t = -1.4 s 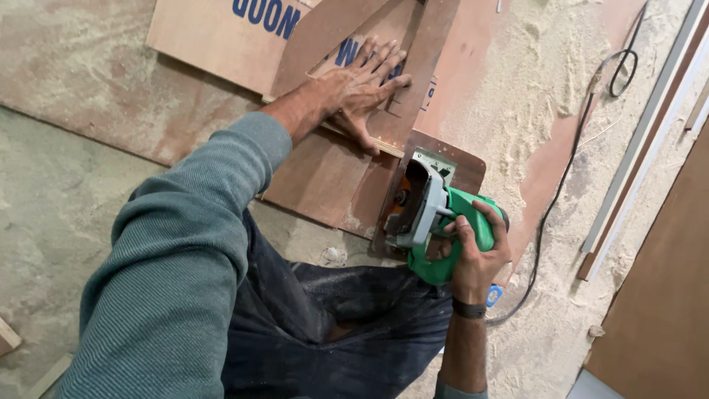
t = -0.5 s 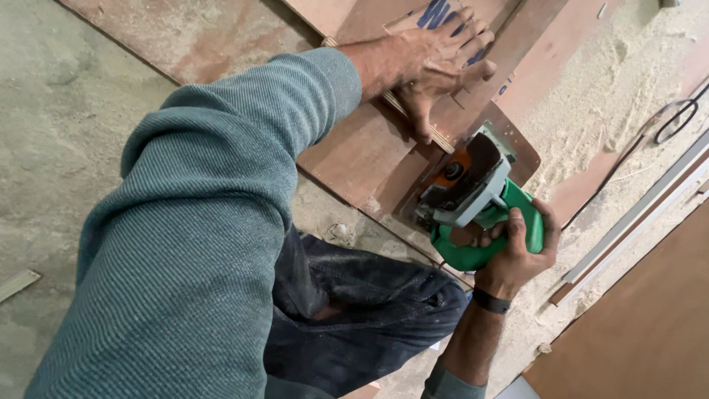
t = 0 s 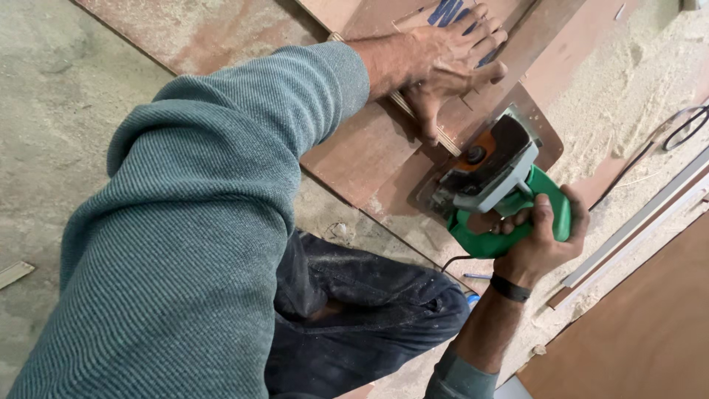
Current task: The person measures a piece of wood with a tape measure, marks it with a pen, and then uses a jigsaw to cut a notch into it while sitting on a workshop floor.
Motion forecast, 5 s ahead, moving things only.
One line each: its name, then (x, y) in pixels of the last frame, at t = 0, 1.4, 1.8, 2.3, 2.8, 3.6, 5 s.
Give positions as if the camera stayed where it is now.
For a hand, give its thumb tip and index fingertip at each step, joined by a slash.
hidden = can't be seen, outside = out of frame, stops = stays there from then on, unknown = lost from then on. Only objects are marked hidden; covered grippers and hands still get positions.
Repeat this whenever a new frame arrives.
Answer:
green circular saw with wooden base: (498, 186) (563, 123) (574, 171) (507, 222) (535, 224) stops
triangular wooden cutting guide: (454, 50) (455, 44) (454, 35) (445, 48) (439, 57) (440, 56) outside
board printed PREMIUM PLYWOOD: (382, 24) (389, 4) outside (378, 10) (360, 45) (359, 44) (365, 108)
left hand: (423, 143)/(499, 66) (414, 153)/(492, 80) (405, 155)/(469, 86) (382, 166)/(430, 100) (369, 170)/(416, 106) (361, 174)/(405, 108) (361, 71)/(321, 12)
right hand: (543, 197)/(562, 188) (618, 122)/(644, 107) (627, 207)/(609, 204) (463, 243)/(459, 234) (404, 218)/(400, 206) (398, 181)/(417, 162) (356, 190)/(364, 200)

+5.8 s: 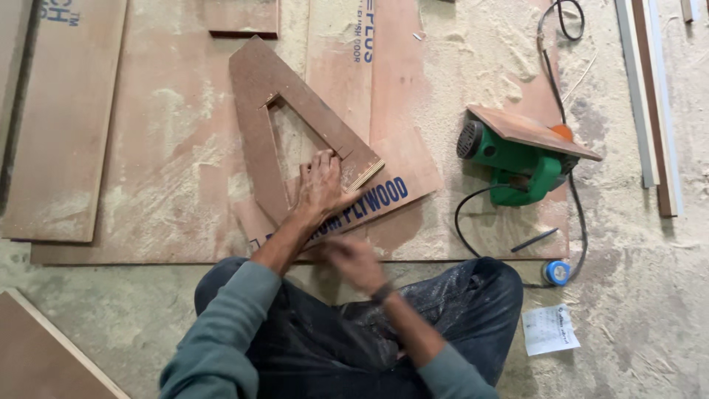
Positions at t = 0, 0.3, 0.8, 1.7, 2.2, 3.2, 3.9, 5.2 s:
triangular wooden cutting guide: (294, 133) (292, 120) (327, 119) (338, 134) (355, 134) (317, 94) stops
board printed PREMIUM PLYWOOD: (349, 202) (348, 201) (306, 169) (305, 175) stops
dark blue pen: (534, 241) (534, 241) (534, 241) (534, 241) (530, 246) (547, 275) (517, 343) (418, 173)
blue tape measure: (557, 273) (557, 273) (557, 273) (557, 273) (551, 275) (540, 279) (511, 357) (421, 176)
left hand: (366, 190)/(337, 155) (361, 180)/(325, 152) (375, 208)/(349, 168) (350, 223)/(347, 178) (359, 224)/(358, 177) (385, 261)/(385, 255) (419, 306)/(418, 297) (199, 177)/(187, 179)
right hand: (336, 251)/(335, 243) (408, 198)/(436, 165) (374, 208)/(404, 190) (390, 195)/(400, 176) (541, 255)/(534, 240) (527, 277)/(550, 269) (499, 348)/(514, 334) (407, 179)/(416, 174)

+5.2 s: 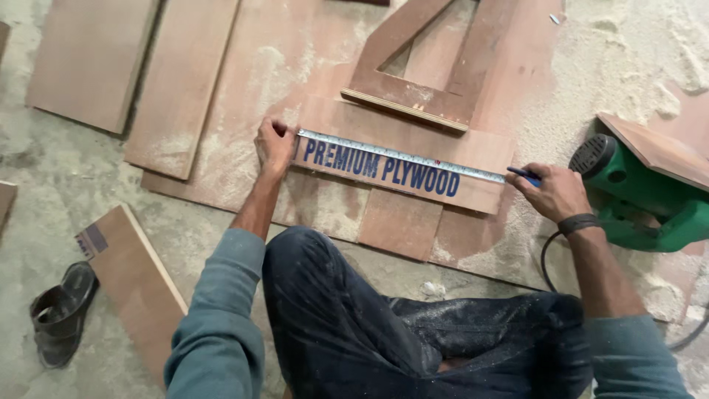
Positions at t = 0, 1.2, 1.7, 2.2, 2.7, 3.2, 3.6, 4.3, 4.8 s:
dark blue pen: (524, 174) (512, 180) (509, 179) (516, 194) (507, 193) stops
blue tape measure: (530, 180) (524, 187) (522, 189) (529, 199) (518, 196) stops
left hand: (293, 128)/(282, 129) (460, 199)/(462, 171) (458, 203)/(463, 178) (458, 197)/(456, 179) (461, 185)/(454, 181) stops
right hand: (509, 178)/(520, 174) (513, 185)/(515, 181) (506, 181)/(509, 181) (513, 196)/(515, 195) (502, 197)/(499, 194) stops

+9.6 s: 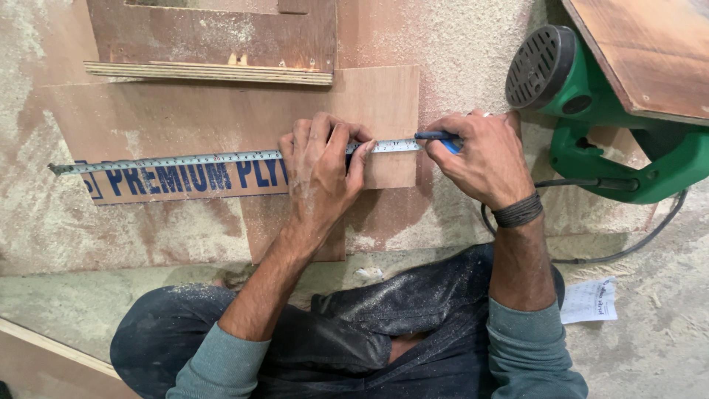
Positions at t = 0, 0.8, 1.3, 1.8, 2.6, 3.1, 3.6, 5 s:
dark blue pen: (435, 135) (405, 139) (629, 274) (639, 300) (539, 271) (478, 141) (465, 124) (452, 131)
blue tape measure: (450, 146) (414, 149) (392, 205) (365, 213) (381, 273) (349, 144) hidden hidden
white paper note: (588, 300) (588, 300) (588, 300) (599, 280) (427, 266) (384, 76) (390, 67) (381, 66)
left hand: (371, 147)/(361, 138) (383, 154)/(365, 134) (386, 183)/(365, 170) (374, 195)/(346, 188) (404, 250)/(394, 238) (367, 80)/(351, 61) (370, 72)/(340, 45) (404, 115)/(383, 55)
right hand: (435, 143)/(430, 136) (395, 139)/(410, 117) (609, 252)/(607, 252) (620, 280)/(621, 288) (492, 259)/(506, 238) (458, 124)/(462, 120) (432, 106)/(437, 92) (413, 101)/(429, 102)

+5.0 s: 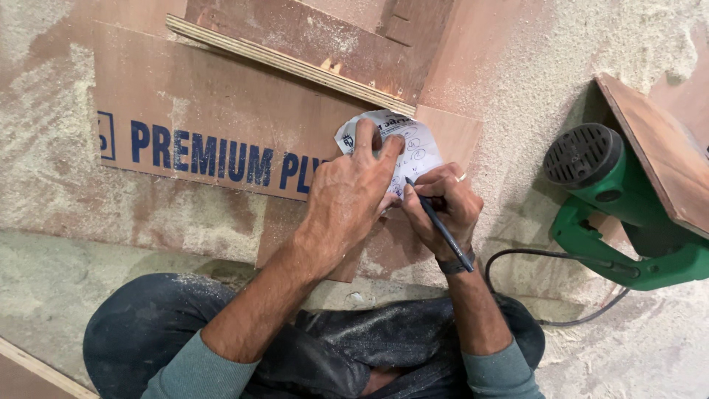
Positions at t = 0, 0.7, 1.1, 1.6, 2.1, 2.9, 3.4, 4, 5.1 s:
dark blue pen: (439, 225) (469, 213) (454, 215) (464, 207) (437, 223) (443, 223) (443, 223) (452, 215) (450, 212)
white paper note: (393, 153) (393, 151) (395, 150) (392, 150) (377, 151) stops
left hand: (396, 196)/(392, 138) (403, 203)/(395, 139) (403, 202)/(398, 139) (400, 198)/(398, 141) (381, 191)/(396, 139) (387, 187)/(394, 139) (389, 193)/(396, 142) stops
right hand: (407, 185)/(423, 193) (438, 174)/(450, 183) (426, 175)/(440, 184) (439, 166)/(453, 171) (407, 192)/(421, 189) (410, 188)/(422, 192) (411, 189)/(422, 192) (420, 181)/(433, 182) (419, 178)/(431, 180)

